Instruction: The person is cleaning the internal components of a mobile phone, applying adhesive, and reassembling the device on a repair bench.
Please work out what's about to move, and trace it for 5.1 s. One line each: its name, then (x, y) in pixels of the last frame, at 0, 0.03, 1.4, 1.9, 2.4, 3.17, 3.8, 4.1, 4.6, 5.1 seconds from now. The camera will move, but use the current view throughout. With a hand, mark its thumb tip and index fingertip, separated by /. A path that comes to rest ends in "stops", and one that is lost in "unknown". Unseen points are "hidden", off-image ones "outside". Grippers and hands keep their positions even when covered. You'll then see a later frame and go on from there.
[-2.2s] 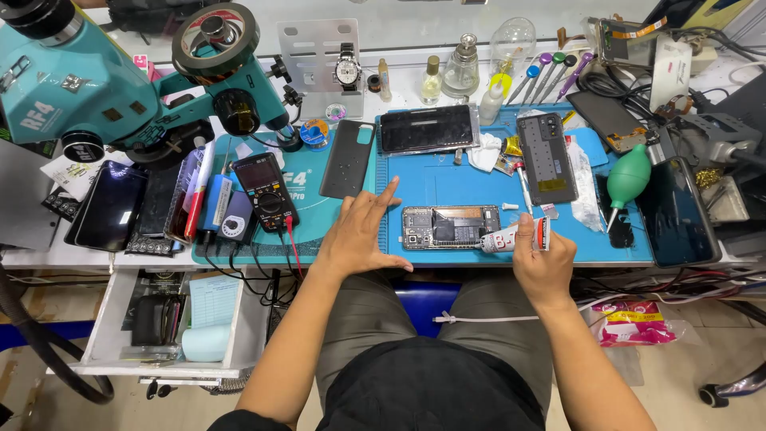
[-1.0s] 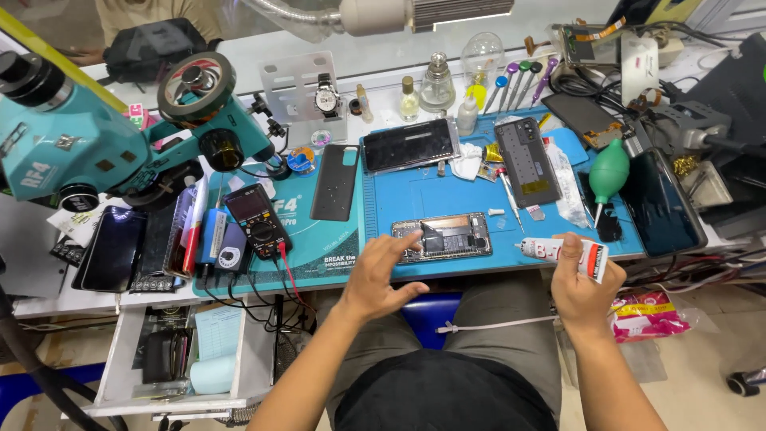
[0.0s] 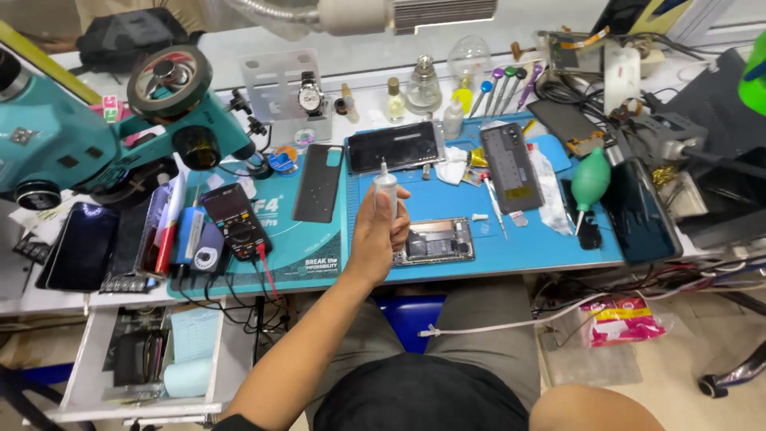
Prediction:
white glue tube: (385, 196) (380, 193) (413, 207) (410, 209) (410, 209) (410, 216) (418, 226) (432, 232) (428, 236) (560, 122)
small white glue cap: (480, 217) (480, 217) (455, 189) (451, 190) (451, 190) (442, 205) hidden hidden hidden hidden
left hand: (377, 187)/(406, 193) (372, 186)/(403, 193) (428, 213)/(422, 191) (427, 213)/(421, 190) (427, 215)/(422, 191) (427, 222)/(420, 202) (433, 236)/(425, 210) (439, 247)/(431, 218) (438, 251)/(432, 220) (276, 232)/(275, 220)
right hand: (486, 374)/(450, 355) (486, 374)/(450, 355) (460, 186)/(451, 181) (454, 186)/(444, 182) (454, 186)/(444, 183) (454, 200)/(438, 202) (446, 222)/(446, 219) (458, 221)/(463, 241) (456, 229)/(457, 248) (575, 140)/(585, 154)

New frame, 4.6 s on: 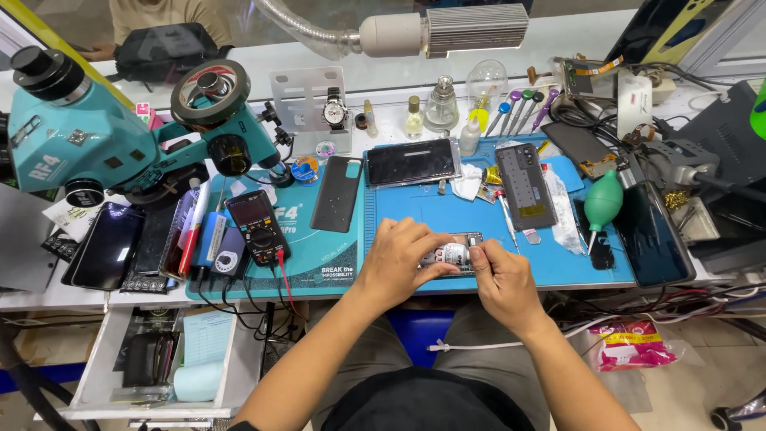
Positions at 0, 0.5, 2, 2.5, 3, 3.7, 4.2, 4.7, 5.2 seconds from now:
white glue tube: (448, 255) (578, 153) (559, 155) stops
left hand: (457, 270)/(452, 239) (304, 242)/(304, 230) (218, 207)/(220, 197) (275, 252)/(262, 235) (300, 203)/(303, 198) (302, 197)/(306, 194) (344, 203)/(343, 194) (408, 267)/(401, 226) (412, 285)/(407, 222)
right hand: (475, 250)/(475, 268) (594, 170)/(604, 185) (564, 193)/(563, 193) (568, 192)/(567, 192) (548, 204)/(549, 200) (535, 218)/(528, 217) unknown

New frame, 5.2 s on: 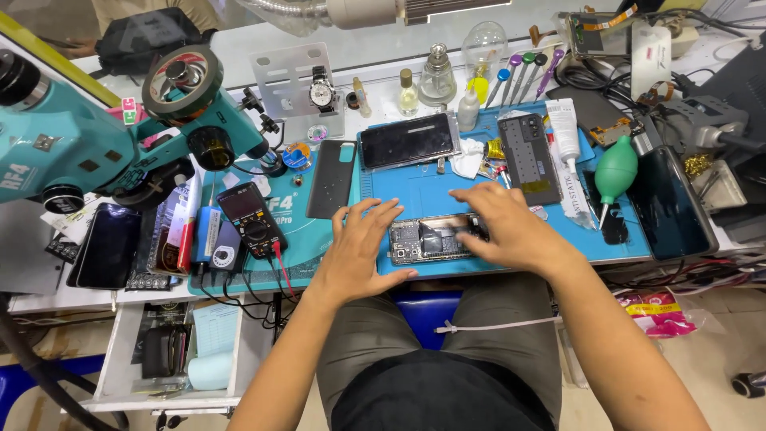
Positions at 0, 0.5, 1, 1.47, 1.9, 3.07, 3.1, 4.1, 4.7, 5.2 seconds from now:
blue phone back cover with dark inner side: (529, 159) (525, 146) (528, 144) (418, 229) (452, 252) (330, 238) (331, 237) (391, 252) (414, 209) (436, 241)
green rubber air blower: (616, 170) (616, 170) (616, 170) (618, 155) (668, 137) (430, 205) (428, 204) (623, 153) (605, 189) (605, 189)
left hand: (413, 276)/(404, 211) (393, 278)/(377, 236) (425, 265)/(409, 221) (422, 212)/(432, 193) (457, 235)/(462, 230) (338, 226)/(320, 214) (339, 227)/(322, 215) (388, 244)/(394, 238) (401, 207)/(372, 185) (402, 264)/(392, 206)
right hand: (464, 236)/(454, 197) (520, 162)/(542, 152) (507, 183)/(546, 159) (602, 170)/(635, 160) (683, 149)/(704, 96) (458, 155)/(424, 202) (458, 157)/(419, 204) (601, 165)/(636, 129) (468, 188)/(429, 212) (476, 261)/(451, 234)

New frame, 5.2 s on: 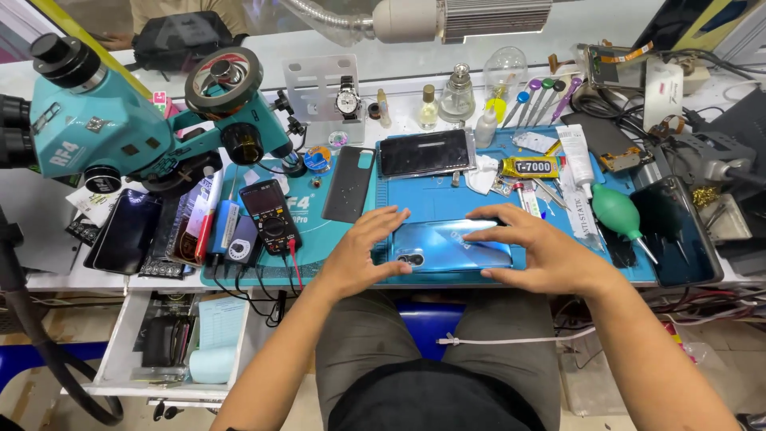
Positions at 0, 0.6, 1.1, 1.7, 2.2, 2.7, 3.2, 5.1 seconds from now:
left hand: (413, 269)/(407, 212) (415, 278)/(408, 228) (378, 243)/(389, 224) (391, 250)/(395, 244) (398, 254)/(398, 253) (403, 256)/(402, 254) (404, 256)/(402, 254) outside
right hand: (486, 270)/(464, 242) (484, 273)/(468, 247) (482, 272)/(466, 245) (479, 272)/(464, 245) (477, 272)/(463, 245) (477, 272)/(463, 244) (477, 271)/(462, 244) (456, 257)/(449, 225)

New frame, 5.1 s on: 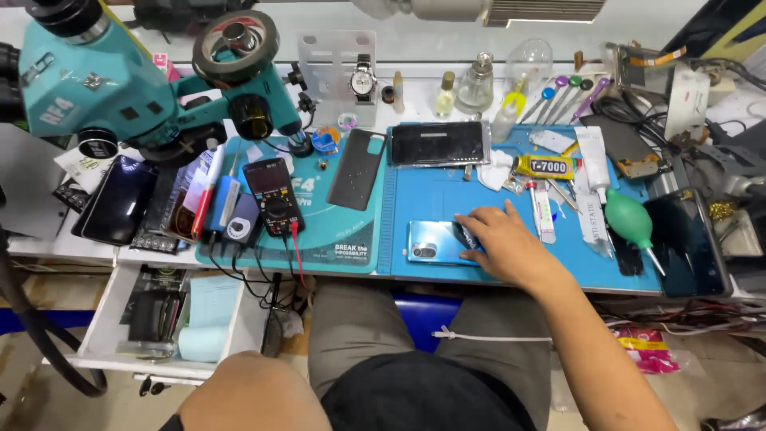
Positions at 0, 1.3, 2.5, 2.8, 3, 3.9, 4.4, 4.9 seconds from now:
blue phone back cover with dark inner side: (455, 243) (460, 245) (443, 210) (440, 215) (437, 209) (444, 226) (438, 233) (449, 241)
opened smartphone body: (455, 244) (460, 246) (443, 210) (439, 215) (437, 209) (443, 226) (437, 233) (449, 241)
left hand: outside (429, 268)/(428, 223) (438, 187)/(461, 181) (418, 181)/(472, 191) (414, 181)/(464, 189) (445, 220)/(470, 208) (443, 226)/(462, 219) (462, 238)/(474, 222)
right hand: (466, 253)/(461, 219) (464, 260)/(462, 229) (475, 241)/(468, 234) (480, 240)/(471, 237) (477, 260)/(487, 227) (466, 271)/(466, 276) (450, 266)/(462, 284) (479, 226)/(491, 232)

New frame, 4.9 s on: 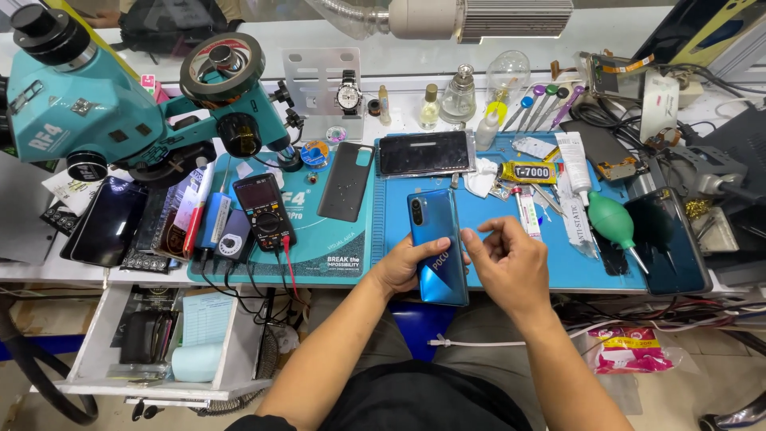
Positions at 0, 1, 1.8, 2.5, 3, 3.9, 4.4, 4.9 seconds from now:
blue phone back cover with dark inner side: (438, 248) (451, 256) (464, 278) (465, 242) (460, 243) (472, 228) (469, 234) (465, 236)
opened smartphone body: (438, 248) (451, 256) (464, 278) (465, 242) (460, 243) (472, 228) (469, 234) (465, 236)
left hand: (450, 244)/(461, 228) (472, 261)/(479, 246) (488, 271)/(489, 291) (460, 266)/(454, 221) (475, 252)/(471, 235) (473, 243)/(452, 194) (486, 253)/(459, 197) (469, 235)/(452, 200)
right hand: (465, 231)/(477, 237) (465, 199)/(462, 223) (478, 214)/(486, 236) (525, 238)/(496, 222) (497, 253)/(495, 220) (487, 256)/(477, 245) (479, 263)/(465, 257) (475, 264)/(480, 249)

